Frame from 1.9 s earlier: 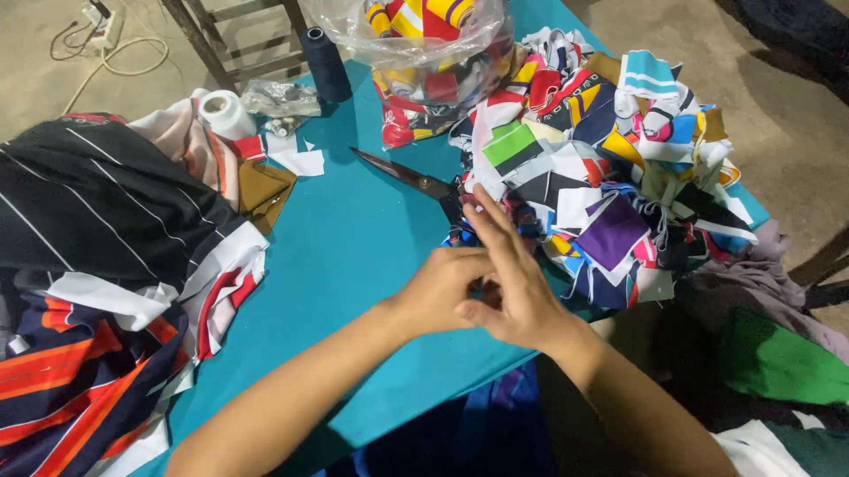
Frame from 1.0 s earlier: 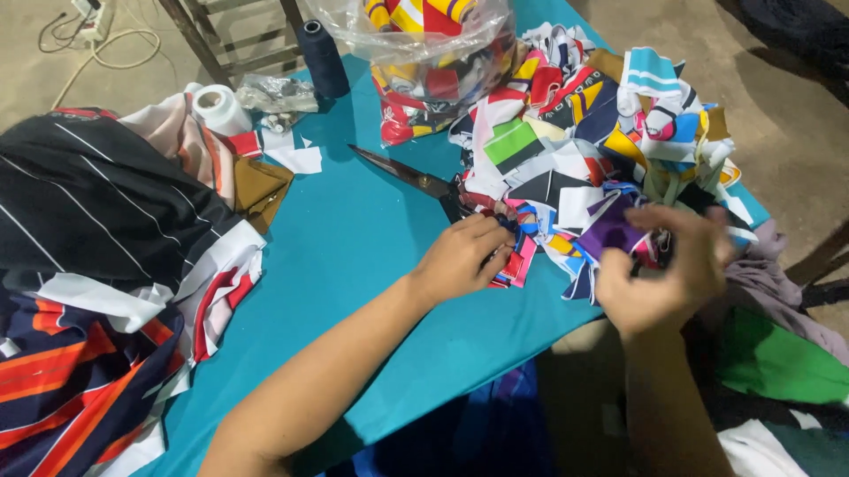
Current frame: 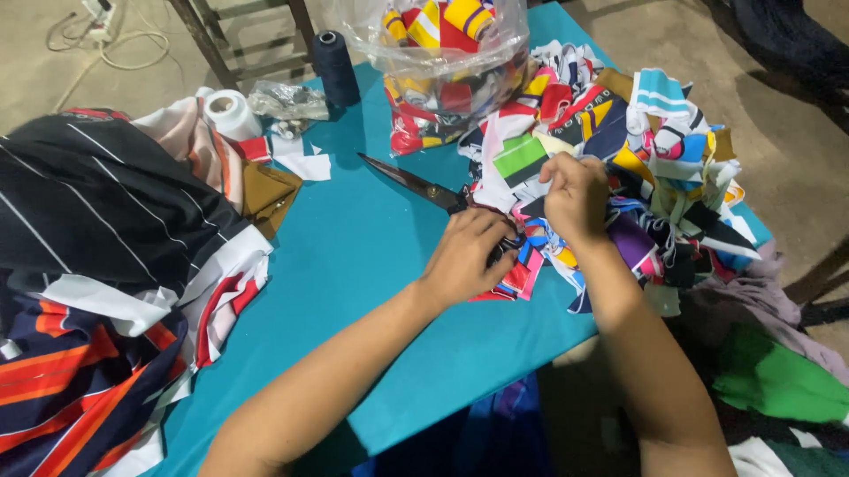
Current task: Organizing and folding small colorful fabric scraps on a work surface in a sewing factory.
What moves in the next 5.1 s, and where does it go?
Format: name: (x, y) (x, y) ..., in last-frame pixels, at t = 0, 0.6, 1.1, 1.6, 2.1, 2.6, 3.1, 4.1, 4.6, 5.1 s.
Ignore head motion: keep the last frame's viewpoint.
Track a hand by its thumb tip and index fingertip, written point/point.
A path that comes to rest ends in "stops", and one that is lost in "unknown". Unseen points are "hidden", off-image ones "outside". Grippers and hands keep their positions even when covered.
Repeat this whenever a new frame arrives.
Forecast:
green, black and white fabric strip: (523, 162) (524, 167) (448, 236) (316, 309) (290, 303) (268, 302) (287, 282) (286, 296) (274, 303) (279, 271)
left hand: (514, 255)/(511, 239) (510, 183)/(513, 172) (435, 241)/(443, 236) (289, 299)/(272, 317) (265, 287)/(273, 296) (241, 291)/(234, 301) (258, 309)/(237, 267) (262, 321)/(261, 282) (286, 336)/(274, 295) (256, 313)/(244, 320)
right hand: (563, 181)/(548, 186) (563, 154)/(565, 154) (552, 157)/(554, 168) (547, 170)/(547, 172) (271, 288)/(253, 258) (291, 276)/(268, 280) (293, 274)/(292, 279) (293, 277)/(303, 289) (282, 315)/(278, 318) (314, 227)/(320, 241)

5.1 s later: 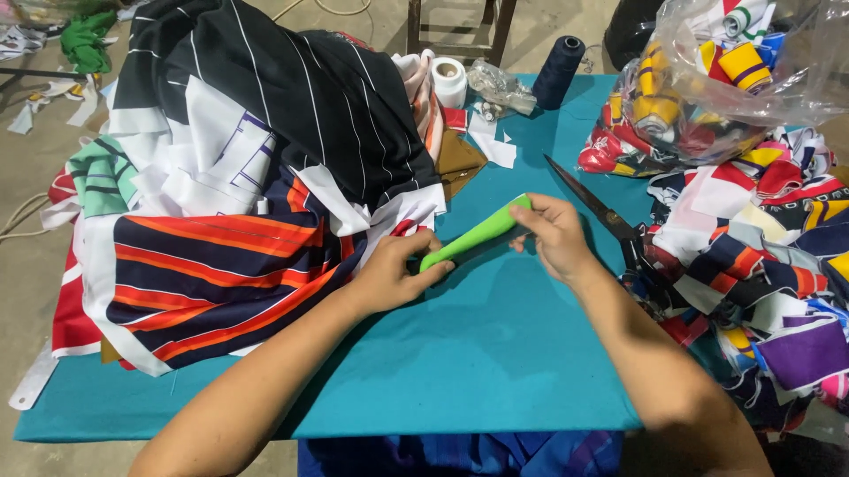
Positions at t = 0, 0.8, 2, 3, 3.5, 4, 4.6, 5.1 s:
green, black and white fabric strip: (475, 235) (476, 232) (525, 207) (478, 242) (466, 246) (484, 266) (490, 266) (496, 262)
left hand: (449, 263)/(438, 264) (446, 256)/(447, 252) (436, 242)/(452, 230) (465, 301)/(483, 283) (466, 307)/(469, 300) (464, 301)/(474, 288) (466, 302)/(467, 292) (460, 295)/(465, 287)
right hand: (509, 208)/(507, 222) (525, 208)/(523, 179) (588, 177)/(584, 163) (469, 256)/(470, 240) (454, 296)/(458, 251) (502, 217)/(482, 218) (494, 240)/(478, 232) (514, 238)/(499, 223)

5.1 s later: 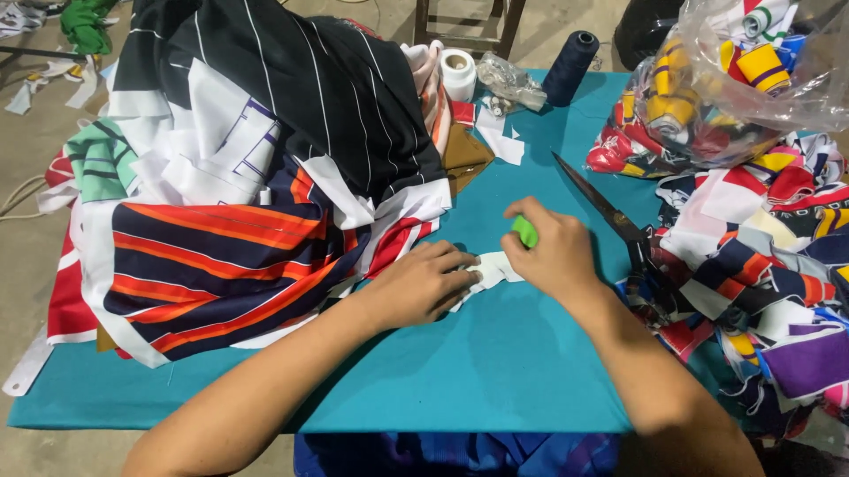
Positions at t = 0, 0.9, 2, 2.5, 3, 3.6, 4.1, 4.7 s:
green, black and white fabric strip: (504, 258) (508, 262) (482, 256) (483, 251) (478, 239) (474, 239) (469, 248) (464, 228)
left hand: (466, 291)/(471, 283) (443, 280)/(452, 277) (448, 276)/(452, 272) (446, 271)/(450, 258) (432, 231)/(431, 223) (432, 235)/(435, 220) (459, 246)/(462, 230) (402, 208)/(413, 201)
right hand: (523, 235)/(509, 219) (510, 220)/(513, 207) (494, 251)/(501, 244) (486, 252)/(485, 238) (500, 233)/(496, 227) (491, 236)/(482, 216) (476, 242)/(471, 230) (498, 248)/(501, 243)

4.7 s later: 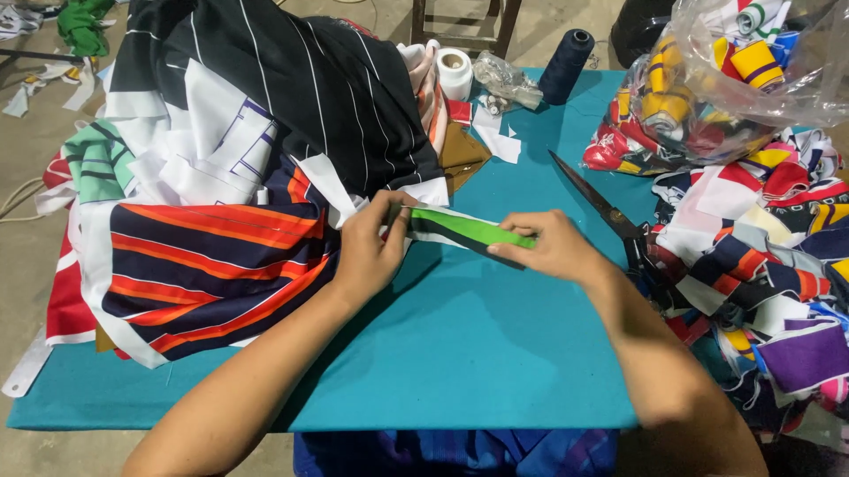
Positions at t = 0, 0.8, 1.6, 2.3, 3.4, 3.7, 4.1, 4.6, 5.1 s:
green, black and white fabric strip: (464, 231) (472, 227) (489, 232) (498, 238) (499, 243) stops
left hand: (402, 211)/(414, 204) (395, 205)/(399, 199) (421, 245)/(432, 221) (431, 257)/(444, 244) (430, 285)/(442, 278) (433, 281)/(439, 277) (433, 295)/(434, 287) (428, 292)/(434, 287) (432, 285)/(438, 282)
right hand: (497, 250)/(501, 245) (533, 222)/(530, 241) (556, 217)/(549, 200) (571, 206)/(569, 182) (569, 209)/(566, 207) stops

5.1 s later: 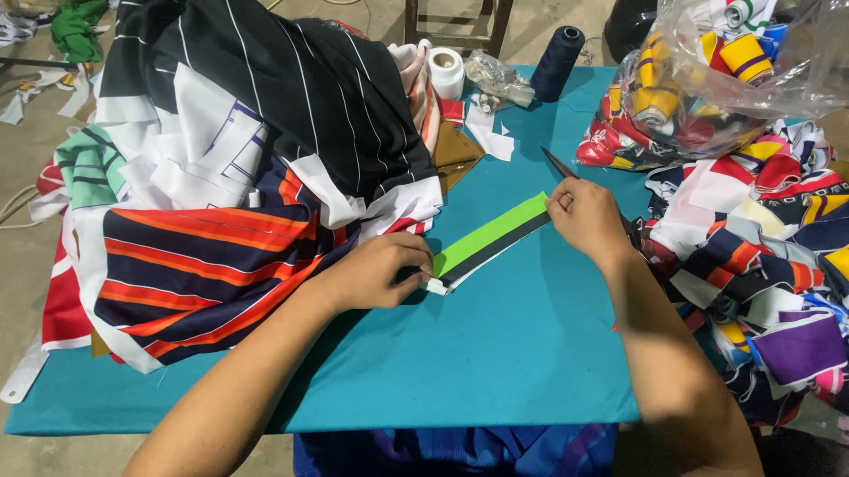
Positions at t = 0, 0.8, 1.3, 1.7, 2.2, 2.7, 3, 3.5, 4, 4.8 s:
left hand: (424, 280)/(431, 277) (425, 277)/(432, 276) (431, 257)/(442, 250) (432, 272)/(432, 260) (424, 281)/(432, 276) (427, 278)/(433, 275) (426, 275)/(429, 276) (429, 287)/(431, 281) (436, 283)/(435, 285) (421, 268)/(426, 268)
right hand: (557, 203)/(556, 204) (561, 198)/(559, 200) (562, 194)/(560, 195) (568, 193)/(562, 195) (570, 193)/(564, 192) (567, 195)/(562, 195) (566, 195)/(561, 195) (570, 194)/(562, 193) (563, 200)/(563, 186) (434, 280)/(441, 273)

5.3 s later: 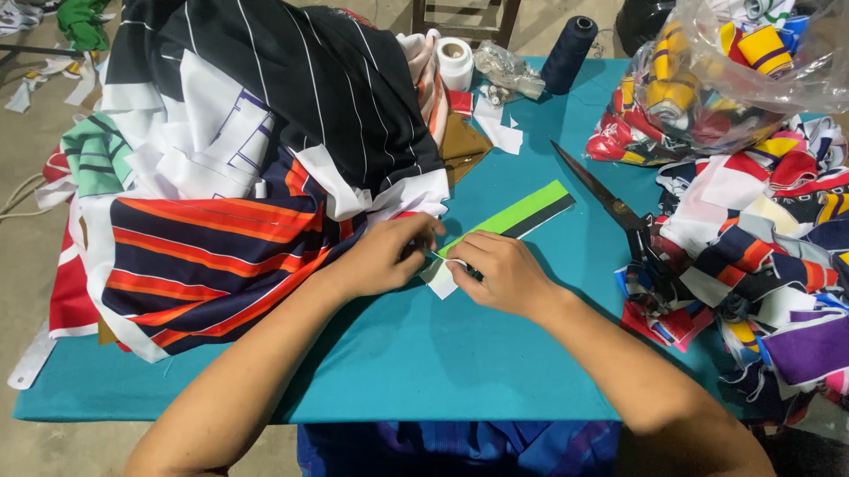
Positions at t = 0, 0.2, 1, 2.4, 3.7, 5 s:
green, black and white fabric strip: (504, 228) (503, 228) (496, 239) (496, 232) (487, 242) (503, 232)
left hand: (426, 253)/(440, 239) (422, 253)/(437, 247) (437, 272)/(439, 259) (432, 266)/(431, 258) (432, 269)/(435, 259) (439, 275)/(450, 271)
right hand: (447, 259)/(452, 264) (444, 266)/(449, 271) (493, 255)/(493, 214) (575, 227)/(576, 183) (534, 179)/(558, 217) (566, 184)/(562, 178)

